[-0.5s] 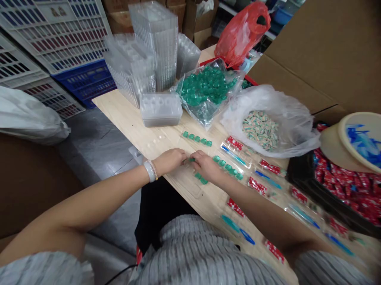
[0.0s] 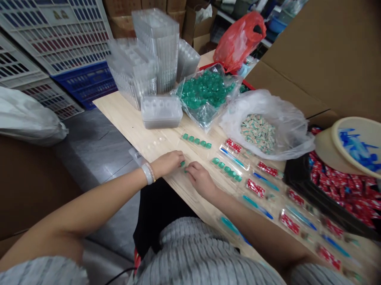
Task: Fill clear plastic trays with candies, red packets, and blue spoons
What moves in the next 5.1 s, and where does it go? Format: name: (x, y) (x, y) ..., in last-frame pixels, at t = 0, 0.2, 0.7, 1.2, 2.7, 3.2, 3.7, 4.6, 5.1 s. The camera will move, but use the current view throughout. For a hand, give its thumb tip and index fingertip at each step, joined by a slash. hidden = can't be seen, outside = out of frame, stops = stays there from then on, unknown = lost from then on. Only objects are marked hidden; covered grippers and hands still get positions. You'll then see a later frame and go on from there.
handful of green candies: hidden hidden hidden hidden (197, 138) hidden hidden (204, 132) (194, 131)
left hand: (181, 164)/(183, 166) (181, 164)/(183, 166) (181, 167)/(187, 166) (194, 94)/(197, 98) (205, 126)/(203, 128) unknown
right hand: (190, 172)/(184, 172) (190, 168)/(186, 167) (187, 172)/(188, 161) (199, 101)/(195, 100) (218, 138)/(219, 135) unknown

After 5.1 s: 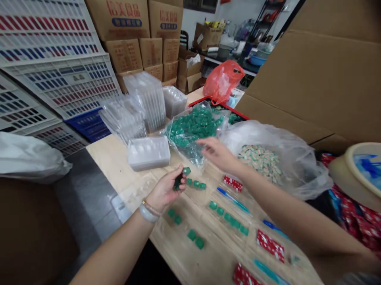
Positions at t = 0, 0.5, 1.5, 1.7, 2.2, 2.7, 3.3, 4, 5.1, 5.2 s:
handful of green candies: (179, 179) (157, 228) (167, 222) (170, 228) (173, 222) (170, 225) (143, 228) (172, 221) (130, 189) (129, 192)
left hand: (184, 165)/(186, 171) (161, 229)/(160, 217) (172, 224)/(173, 208) (170, 224)/(174, 210) (171, 220)/(173, 204) (174, 230)/(176, 225) (155, 230)/(153, 237) (175, 219)/(179, 222) (132, 193)/(136, 185) (133, 193)/(137, 184)
right hand: (205, 146)/(200, 140) (187, 229)/(189, 228) (173, 228)/(180, 222) (175, 228)/(181, 229) (180, 222)/(186, 220) (180, 234)/(177, 234) (213, 239)/(211, 243) (179, 214)/(185, 218) (151, 184)/(149, 183) (153, 184)/(149, 180)

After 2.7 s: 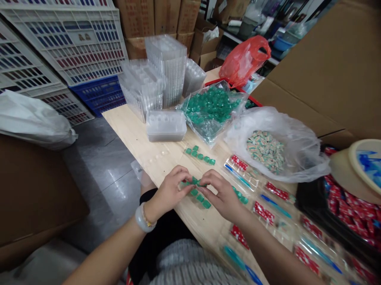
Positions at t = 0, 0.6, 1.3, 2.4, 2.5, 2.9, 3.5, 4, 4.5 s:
clear plastic candy tray: (157, 158) (157, 158) (157, 158) (157, 158) (157, 158) (157, 158) (158, 158) (159, 160) (163, 153)
handful of green candies: (192, 182) (168, 183) (193, 180) (149, 156) (148, 157) (160, 154) hidden hidden hidden
left hand: (195, 186)/(196, 183) (178, 185)/(176, 190) (198, 177)/(200, 181) (150, 159)/(154, 153) (152, 159)/(155, 152) (163, 158)/(160, 150) (156, 157)/(155, 150) (158, 159)/(159, 154) (177, 144)/(178, 140)
right hand: (200, 189)/(198, 189) (241, 185)/(237, 190) (199, 175)/(202, 180) (166, 154)/(163, 154) (167, 155)/(163, 151) (161, 157)/(162, 156) (163, 155)/(160, 152) (163, 156)/(164, 151) (254, 77)/(255, 69)

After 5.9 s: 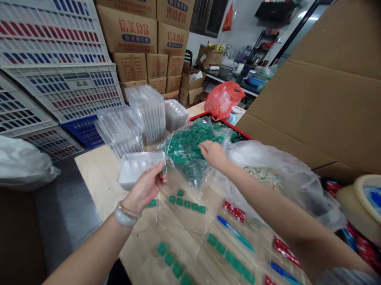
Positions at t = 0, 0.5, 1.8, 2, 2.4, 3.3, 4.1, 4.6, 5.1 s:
handful of green candies: (164, 169) (163, 200) (178, 193) (183, 194) (177, 199) (173, 211) (163, 214) (138, 222) (114, 229)
left hand: (165, 163)/(164, 168) (168, 188)/(169, 180) (181, 185)/(177, 189) (186, 186)/(183, 191) (178, 188)/(179, 195) (175, 201)/(174, 203) (161, 206)/(162, 212) (123, 239)/(123, 243) (115, 233)/(116, 220)
right hand: (203, 147)/(200, 146) (185, 167)/(186, 163) (247, 126)/(246, 127) (247, 127)/(249, 123) (243, 128)/(242, 130) (241, 137)/(238, 132) (216, 139)/(212, 130) (135, 233)/(135, 229) (132, 215)/(132, 206)

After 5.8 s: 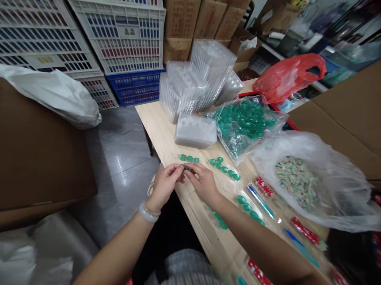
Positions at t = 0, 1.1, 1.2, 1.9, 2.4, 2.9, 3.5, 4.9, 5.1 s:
clear plastic candy tray: (182, 161) (172, 160) (176, 159) (181, 161) (181, 161) (181, 161) (179, 161) (192, 162) (192, 162)
left hand: (183, 168)/(186, 169) (172, 160)/(173, 150) (174, 158)/(172, 147) (234, 111)/(233, 111) (218, 137)/(218, 133) (164, 155)/(166, 152) (165, 162)/(169, 155) (238, 116)/(236, 110) (254, 112)/(253, 110)
right hand: (186, 172)/(181, 165) (176, 159)/(177, 152) (201, 147)/(200, 140) (245, 113)/(243, 111) (244, 136)/(241, 138) (174, 152)/(172, 151) (171, 158)/(171, 153) (224, 156)/(219, 153) (252, 165)/(245, 162)

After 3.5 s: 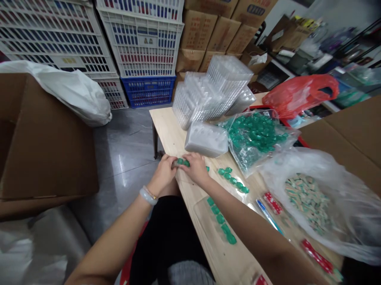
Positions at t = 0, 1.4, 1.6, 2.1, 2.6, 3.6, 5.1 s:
clear plastic candy tray: (220, 220) (220, 220) (220, 220) (220, 220) (220, 220) (223, 218) (292, 227)
clear plastic candy tray: (267, 231) (267, 231) (267, 231) (267, 231) (267, 231) (252, 230) (322, 264)
clear plastic candy tray: (187, 166) (203, 170) (203, 170) (203, 170) (203, 170) (203, 170) hidden
left hand: (175, 166)/(179, 160) (255, 129)/(252, 123) (269, 125)/(267, 124) (334, 128)/(329, 148) outside/(376, 214) (234, 245)/(230, 209) (292, 234)/(310, 221)
right hand: (181, 163)/(181, 158) (238, 167)/(233, 163) (267, 179)/(259, 175) (328, 149)/(317, 132) (318, 186)/(309, 173) (238, 243)/(244, 220) outside/(331, 249)

